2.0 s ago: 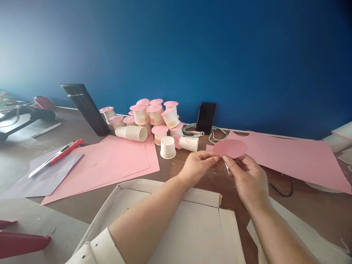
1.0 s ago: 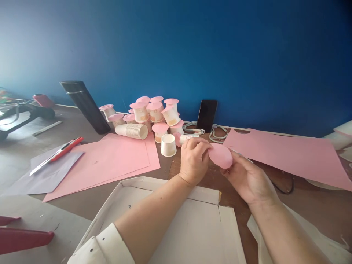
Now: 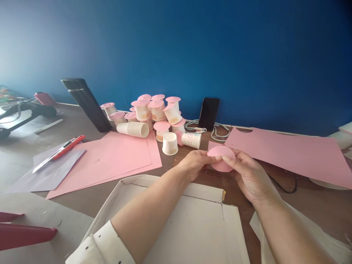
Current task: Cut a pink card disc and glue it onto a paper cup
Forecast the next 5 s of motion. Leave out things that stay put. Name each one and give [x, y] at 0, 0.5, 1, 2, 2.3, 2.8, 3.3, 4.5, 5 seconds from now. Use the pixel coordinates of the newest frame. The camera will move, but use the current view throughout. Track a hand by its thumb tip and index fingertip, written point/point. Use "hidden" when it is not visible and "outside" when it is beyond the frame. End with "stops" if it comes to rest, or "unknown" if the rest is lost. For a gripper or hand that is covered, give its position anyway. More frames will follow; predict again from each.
pink card disc: [222, 158] [222, 156] [224, 154] [193, 126] [191, 123] [188, 123] [187, 122] [155, 112] [156, 111]
plain white paper cup: [170, 144] [170, 144] [170, 144] [170, 144] [170, 144] [170, 144] [170, 144] [170, 144] [168, 136]
paper cup with pink top: [190, 139] [190, 139] [190, 139] [190, 139] [190, 139] [206, 136] [222, 133] [192, 134] [193, 134]
left hand: [225, 156]/[222, 159] [222, 154]/[216, 156] [222, 154]/[214, 156] [190, 130]/[189, 132] [188, 129]/[186, 131] [185, 128]/[184, 130] [184, 126]/[182, 129] [155, 119]/[154, 121] [156, 120]/[155, 121]
right hand: [225, 154]/[222, 147] [230, 150]/[225, 146] [233, 150]/[230, 146] [225, 150]/[223, 151] [203, 141]/[204, 144] [213, 141]/[214, 142] [226, 145]/[230, 146] [189, 144]/[192, 142] [162, 143]/[170, 139]

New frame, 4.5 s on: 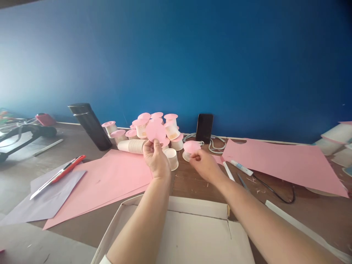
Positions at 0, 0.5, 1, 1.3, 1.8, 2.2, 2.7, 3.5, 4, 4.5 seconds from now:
pink card disc: [156, 132] [157, 131] [203, 152] [209, 161] [201, 164] [188, 177] stops
plain white paper cup: [172, 159] [169, 156] [210, 178] [212, 179] stops
white glue tube: [242, 168] [242, 168] [242, 168] [242, 168] [242, 168] [242, 167] [238, 157] [240, 170] [267, 163] [246, 166]
small clear glue cap: hidden hidden hidden hidden hidden hidden [229, 149] [221, 169] [195, 158] hidden
left hand: [156, 138]/[155, 140] [157, 139]/[156, 140] [197, 153]/[194, 156] [205, 161]/[199, 163] [195, 161]/[193, 160] [181, 171]/[180, 167] [197, 155]/[196, 152] [229, 171]/[223, 170] [197, 159]/[194, 158] [181, 163]/[179, 164]
right hand: [188, 159]/[191, 157] [163, 159]/[170, 155] [207, 180]/[210, 167] [208, 181]/[212, 168] [246, 163]/[245, 161] [240, 168]/[240, 164] [244, 161]/[237, 158] [229, 168]/[225, 167] [262, 155]/[260, 158] [239, 163]/[234, 161]

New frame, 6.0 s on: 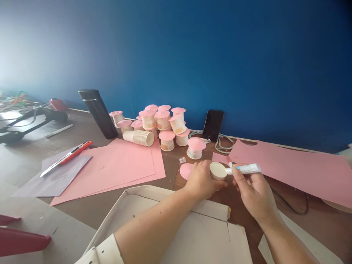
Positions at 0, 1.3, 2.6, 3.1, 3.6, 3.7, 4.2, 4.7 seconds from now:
plain white paper cup: [218, 173] [218, 174] [223, 171] [224, 172] [225, 173] [224, 173] [225, 175] [226, 176]
right hand: [233, 167]/[232, 169] [230, 171]/[233, 170] [234, 171]/[235, 168] [235, 170]/[236, 168] [235, 169]/[236, 168] [234, 171]/[235, 169] [237, 170]/[238, 170] [239, 169]/[240, 170]

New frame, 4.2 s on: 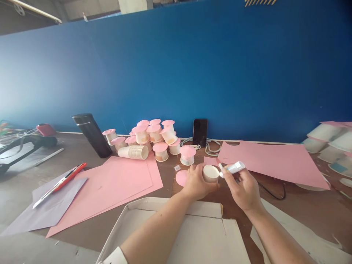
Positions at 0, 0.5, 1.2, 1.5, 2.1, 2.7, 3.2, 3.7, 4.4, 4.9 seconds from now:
left hand: [218, 185]/[206, 165] [220, 185]/[206, 170] [215, 185]/[209, 166] [219, 185]/[208, 170] [223, 184]/[205, 169] [224, 186]/[209, 170] [227, 186]/[208, 171] stops
right hand: [223, 169]/[224, 169] [224, 168]/[225, 169] [220, 172]/[222, 171] [222, 169]/[226, 170] [224, 167]/[227, 170] [219, 168]/[226, 173] [222, 165]/[226, 176] [226, 163]/[229, 173] [224, 166]/[226, 168] [220, 168]/[223, 171]

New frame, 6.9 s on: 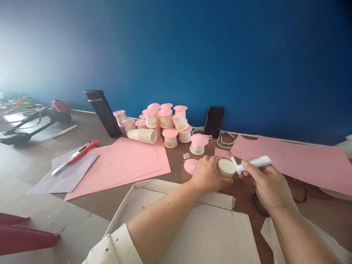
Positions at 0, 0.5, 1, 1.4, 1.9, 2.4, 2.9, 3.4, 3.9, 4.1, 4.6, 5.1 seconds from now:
right hand: [241, 159]/[241, 164] [235, 160]/[241, 173] [238, 157]/[242, 173] [243, 156]/[246, 171] [236, 160]/[239, 167] [240, 159]/[244, 167] [241, 158]/[244, 167] [236, 162]/[239, 165] [244, 159]/[249, 171] [245, 157]/[251, 175] [236, 160]/[239, 168] [242, 157]/[246, 166]

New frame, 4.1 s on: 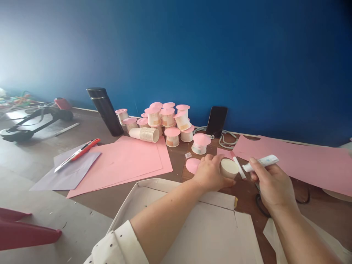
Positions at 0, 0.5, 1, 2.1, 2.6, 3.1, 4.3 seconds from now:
white glue tube: [261, 163] [253, 164] [262, 162] [254, 163] [246, 162] [245, 158] [265, 160]
left hand: [239, 184]/[225, 159] [241, 182]/[221, 163] [240, 181]/[222, 159] [240, 182]/[226, 164] [236, 180]/[226, 165] [236, 180]/[226, 167] [237, 180]/[224, 164]
right hand: [249, 157]/[255, 175] [240, 161]/[243, 169] [246, 158]/[249, 167] [240, 161]/[244, 167] [235, 163]/[236, 161] [233, 159]/[235, 154] [265, 154]/[263, 157]

